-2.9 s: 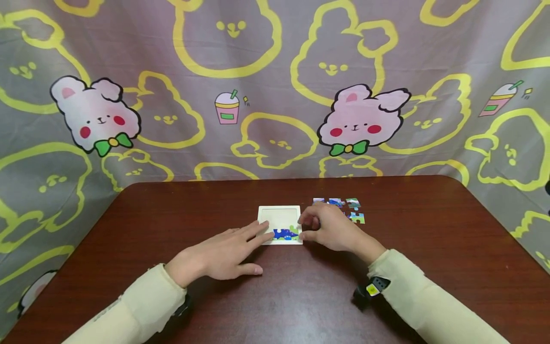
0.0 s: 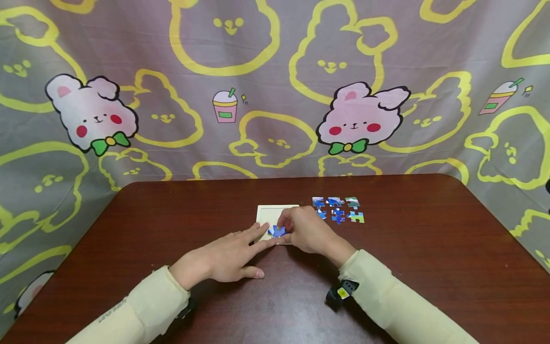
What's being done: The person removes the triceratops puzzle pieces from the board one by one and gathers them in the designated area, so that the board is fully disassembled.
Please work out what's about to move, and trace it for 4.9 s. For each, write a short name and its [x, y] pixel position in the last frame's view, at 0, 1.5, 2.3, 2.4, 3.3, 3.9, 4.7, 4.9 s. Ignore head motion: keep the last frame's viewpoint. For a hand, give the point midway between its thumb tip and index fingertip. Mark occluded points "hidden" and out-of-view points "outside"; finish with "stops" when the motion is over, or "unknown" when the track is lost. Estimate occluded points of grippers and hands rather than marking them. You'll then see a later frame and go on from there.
mostly dark blue puzzle piece: [277, 231] [281, 226] [313, 217] [319, 217] [341, 232] stops
right hand: [277, 236] [283, 224] [316, 218] [322, 217] [344, 233] [330, 223] [289, 230] [290, 232]

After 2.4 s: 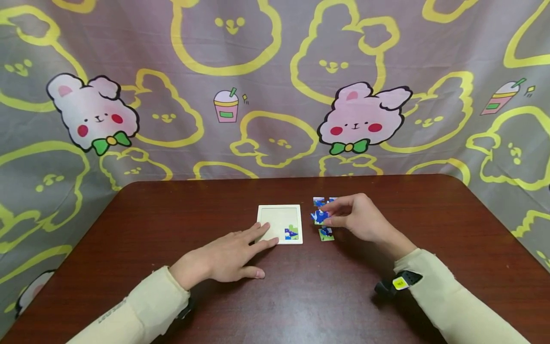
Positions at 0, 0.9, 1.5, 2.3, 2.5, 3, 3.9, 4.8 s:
mostly dark blue puzzle piece: [320, 217] [342, 232] stops
light green puzzle piece with blue tail: [291, 232] [291, 232] [291, 232] [291, 232] [291, 233] [290, 232] [289, 230] [317, 219]
right hand: [323, 217] [345, 233] [331, 224] [290, 230] [291, 232] [290, 233] [289, 231] [318, 221]

